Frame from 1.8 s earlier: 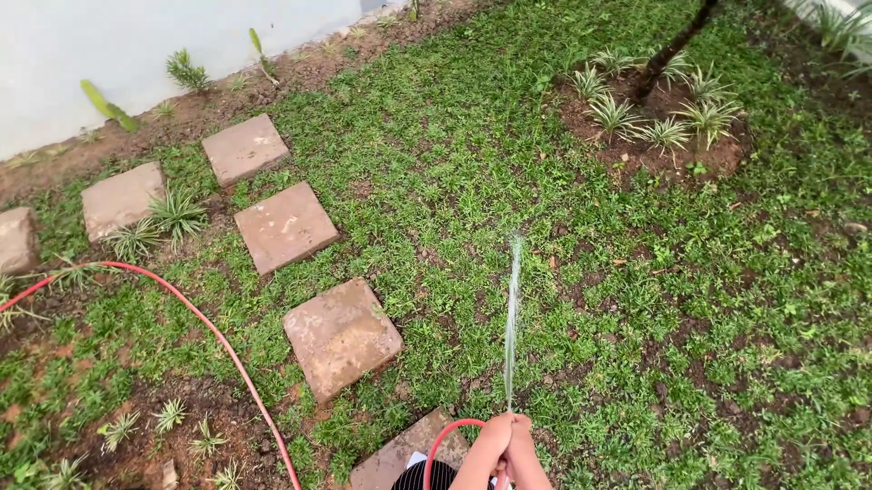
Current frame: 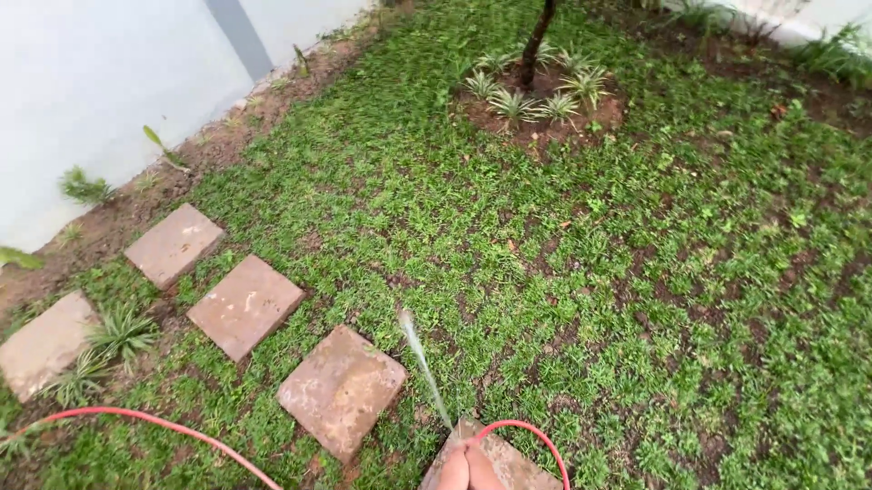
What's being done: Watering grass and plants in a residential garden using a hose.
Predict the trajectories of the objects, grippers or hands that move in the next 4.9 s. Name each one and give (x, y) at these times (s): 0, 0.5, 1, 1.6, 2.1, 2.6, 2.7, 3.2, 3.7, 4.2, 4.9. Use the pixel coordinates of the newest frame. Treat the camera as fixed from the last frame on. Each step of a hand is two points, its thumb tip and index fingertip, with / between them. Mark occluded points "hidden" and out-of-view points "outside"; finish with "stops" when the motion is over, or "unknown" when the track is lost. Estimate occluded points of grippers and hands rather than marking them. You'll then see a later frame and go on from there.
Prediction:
red garden hose: (177, 429) (163, 426) (454, 376) (401, 330) (364, 287) (332, 236) (332, 236) (306, 198) (316, 150) (324, 107) (346, 129)
left hand: (460, 459)/(474, 463) (444, 350)/(463, 360) (419, 293)/(435, 307) (359, 255)/(372, 266) (313, 226)/(327, 236) (306, 179)/(317, 192) (305, 178)/(317, 194) (307, 154)/(319, 167) (315, 145)/(327, 162) (319, 101)/(336, 122) (341, 123)/(354, 145)
right hand: (464, 439)/(457, 443) (445, 356)/(447, 349) (420, 296)/(422, 295) (361, 255)/(361, 261) (331, 233)/(334, 243) (319, 190)/(327, 190) (326, 194)/(333, 194) (312, 157)/(319, 161) (313, 146)/(320, 146) (320, 106)/(329, 104) (342, 130)/(351, 128)

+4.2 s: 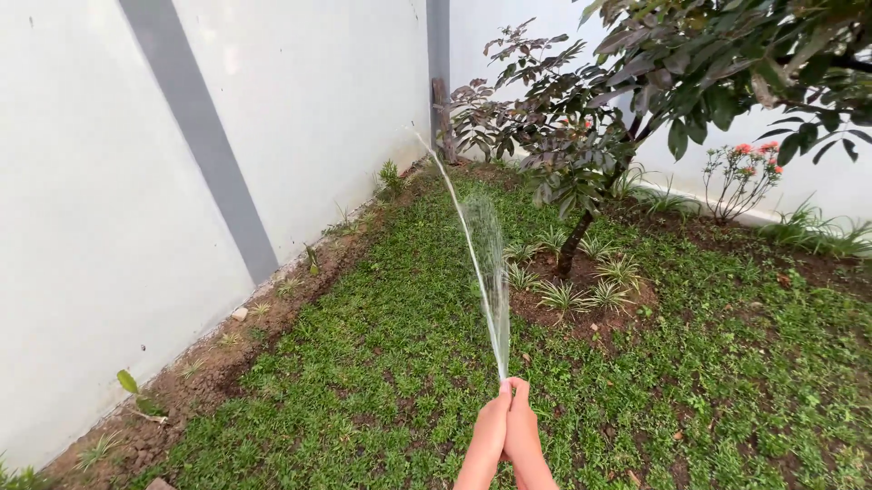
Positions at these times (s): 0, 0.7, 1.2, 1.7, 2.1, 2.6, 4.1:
red garden hose: (505, 391) (532, 415) (536, 426) (523, 463) outside (437, 443) (359, 374)
left hand: (503, 386)/(520, 409) (531, 411)/(546, 437) (536, 422)/(549, 451) (501, 455)/(527, 454) (496, 482)/outside (425, 379)/(442, 407) (345, 320)/(362, 327)
right hand: (505, 393)/(508, 384) (532, 420)/(535, 411) (538, 430)/(539, 422) (523, 433)/(524, 429) (494, 382)/(493, 387) (430, 303)/(430, 311) (357, 293)/(358, 298)

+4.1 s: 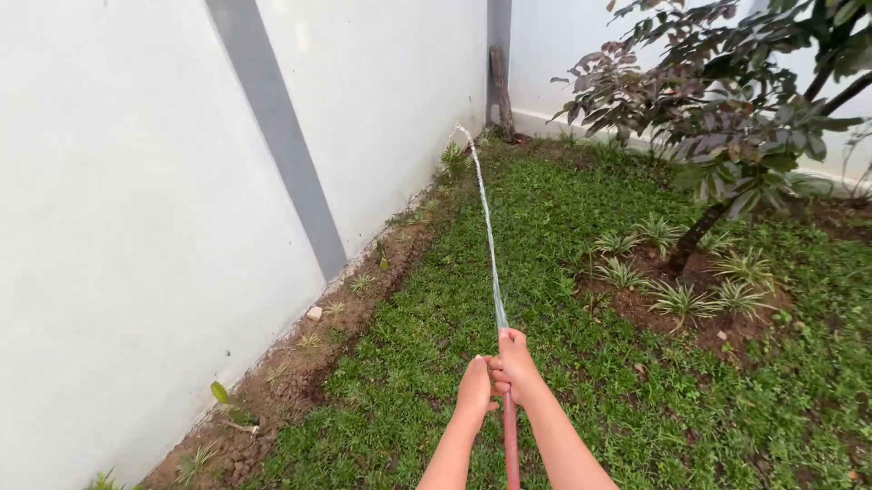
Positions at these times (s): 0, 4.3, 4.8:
red garden hose: (511, 433) (486, 382) (496, 410)
right hand: (502, 329)/(499, 333) (485, 372)/(476, 374) (501, 318)/(495, 318)

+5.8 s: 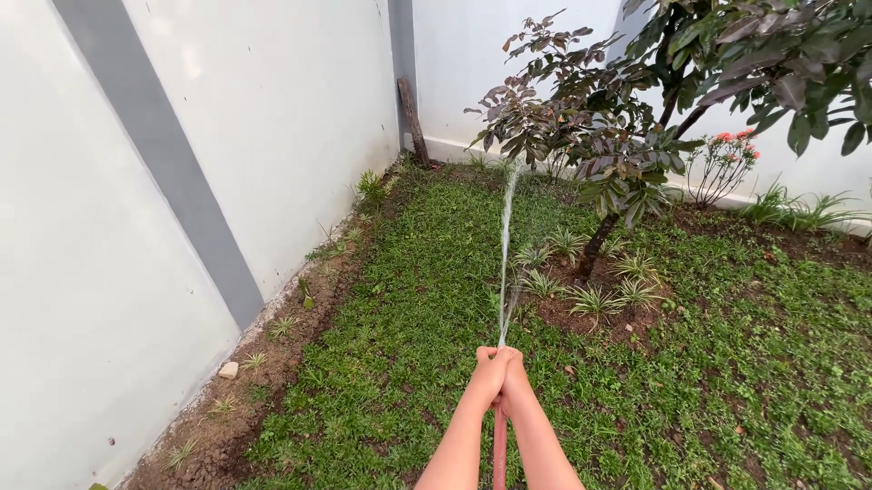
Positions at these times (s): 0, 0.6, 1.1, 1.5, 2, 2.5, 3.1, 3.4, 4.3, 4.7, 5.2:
red garden hose: (499, 444) (503, 453) (500, 457) (497, 463) (507, 467) (512, 471) (504, 472) (511, 474) (497, 472) (467, 477) (458, 486)
left hand: (507, 351)/(497, 354) (504, 356)/(492, 359) (504, 359)/(494, 362) (506, 364)/(497, 367) (518, 368)/(509, 371) (537, 372)/(532, 377) (525, 374)/(521, 379) (524, 373)/(519, 377) (490, 371)/(482, 373) (443, 381)/(439, 386) (437, 387)/(432, 393)
right hand: (501, 345)/(490, 360) (499, 351)/(491, 359) (502, 353)/(491, 357) (506, 360)/(490, 365) (520, 367)/(509, 368) (540, 371)/(529, 371) (528, 373)/(517, 372) (528, 372)/(516, 373) (492, 368)/(481, 368) (442, 379)/(434, 383) (438, 384)/(429, 391)

